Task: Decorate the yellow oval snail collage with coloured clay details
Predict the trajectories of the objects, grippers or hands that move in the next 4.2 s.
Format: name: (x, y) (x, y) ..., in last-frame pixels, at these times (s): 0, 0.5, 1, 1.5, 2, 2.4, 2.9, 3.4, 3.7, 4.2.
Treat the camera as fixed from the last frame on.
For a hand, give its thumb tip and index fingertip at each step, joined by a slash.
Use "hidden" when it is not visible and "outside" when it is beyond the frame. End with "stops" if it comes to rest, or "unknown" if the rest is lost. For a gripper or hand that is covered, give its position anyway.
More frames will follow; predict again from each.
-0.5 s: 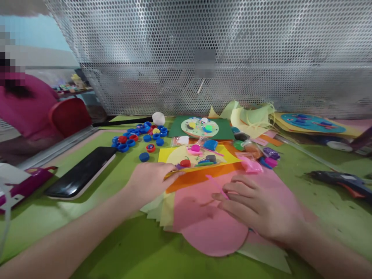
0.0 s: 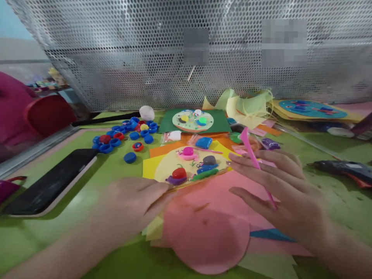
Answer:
pink plastic sculpting tool: (257, 167) (246, 167) (245, 167) (253, 160) (256, 169) (255, 175) (253, 175) (260, 178) (266, 177) (259, 186)
yellow sheet with oval snail collage: (189, 162) (190, 169) (191, 169) (191, 169) (190, 170) (190, 170) (190, 172) stops
right hand: (236, 182)/(234, 166) (231, 185)/(227, 179) (233, 179)/(228, 177) (241, 173)/(237, 166) (252, 176)/(238, 173) (248, 179)/(234, 174) (241, 188)/(234, 179) (248, 186)/(235, 186) (258, 184)/(242, 183) (245, 192)/(233, 189)

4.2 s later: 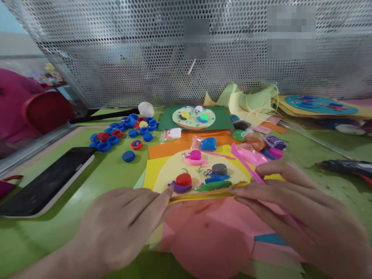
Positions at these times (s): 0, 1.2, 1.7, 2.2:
pink plastic sculpting tool: (269, 191) (277, 174) (273, 175) (268, 172)
right hand: (252, 197)/(239, 193) (255, 188)/(247, 182) (254, 188)/(246, 185) (251, 184)/(244, 184)

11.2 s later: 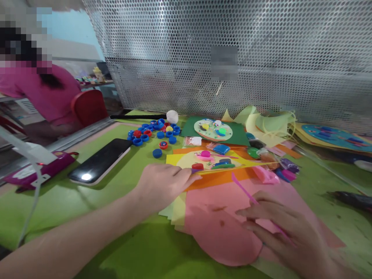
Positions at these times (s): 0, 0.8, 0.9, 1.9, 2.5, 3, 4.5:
pink plastic sculpting tool: (260, 208) (248, 183) (248, 182) (244, 174) (225, 184) (229, 183) (247, 204)
yellow sheet with oval snail collage: (206, 162) (206, 171) (206, 171) (204, 163) stops
left hand: (197, 177)/(182, 178) (193, 206)/(202, 196) (192, 204)/(204, 194) (196, 186)/(218, 168) (204, 218)/(202, 170) (191, 222)/(197, 179) (214, 272)/(231, 201)
right hand: (248, 219)/(243, 217) (255, 195)/(237, 186) (254, 195)/(237, 186) (249, 181)/(234, 173) (241, 200)/(217, 189) (242, 198)/(221, 187) (254, 213)/(238, 213)

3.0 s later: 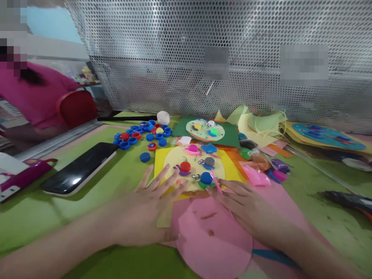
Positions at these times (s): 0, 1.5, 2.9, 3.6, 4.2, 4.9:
pink plastic sculpting tool: (219, 188) (237, 211) (237, 213) stops
left hand: (176, 235)/(185, 185) outside/(218, 209) (216, 265)/(226, 204) (209, 255)/(222, 203) outside/(227, 205) (215, 275)/(224, 209)
right hand: (232, 204)/(210, 193) (243, 220)/(228, 220) (244, 223)/(237, 230) (245, 224)/(231, 226) (244, 225)/(240, 231) (245, 225)/(237, 230)

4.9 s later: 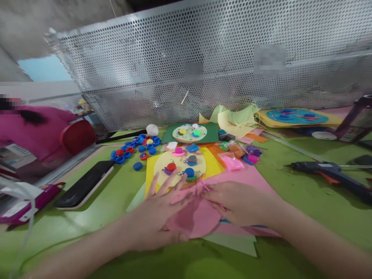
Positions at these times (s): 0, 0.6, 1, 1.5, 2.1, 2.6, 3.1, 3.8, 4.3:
left hand: (189, 240)/(198, 193) (172, 274)/(183, 194) outside/(185, 200) outside/(194, 203) (193, 277)/(205, 200) (197, 253)/(206, 195) (196, 253)/(206, 198) (195, 232)/(200, 186) (197, 231)/(202, 188)
right hand: (217, 203)/(214, 209) (217, 203)/(208, 206) (216, 203)/(207, 206) (216, 203)/(206, 206) (220, 203)/(210, 206) (221, 200)/(201, 195) (222, 200)/(201, 193) stops

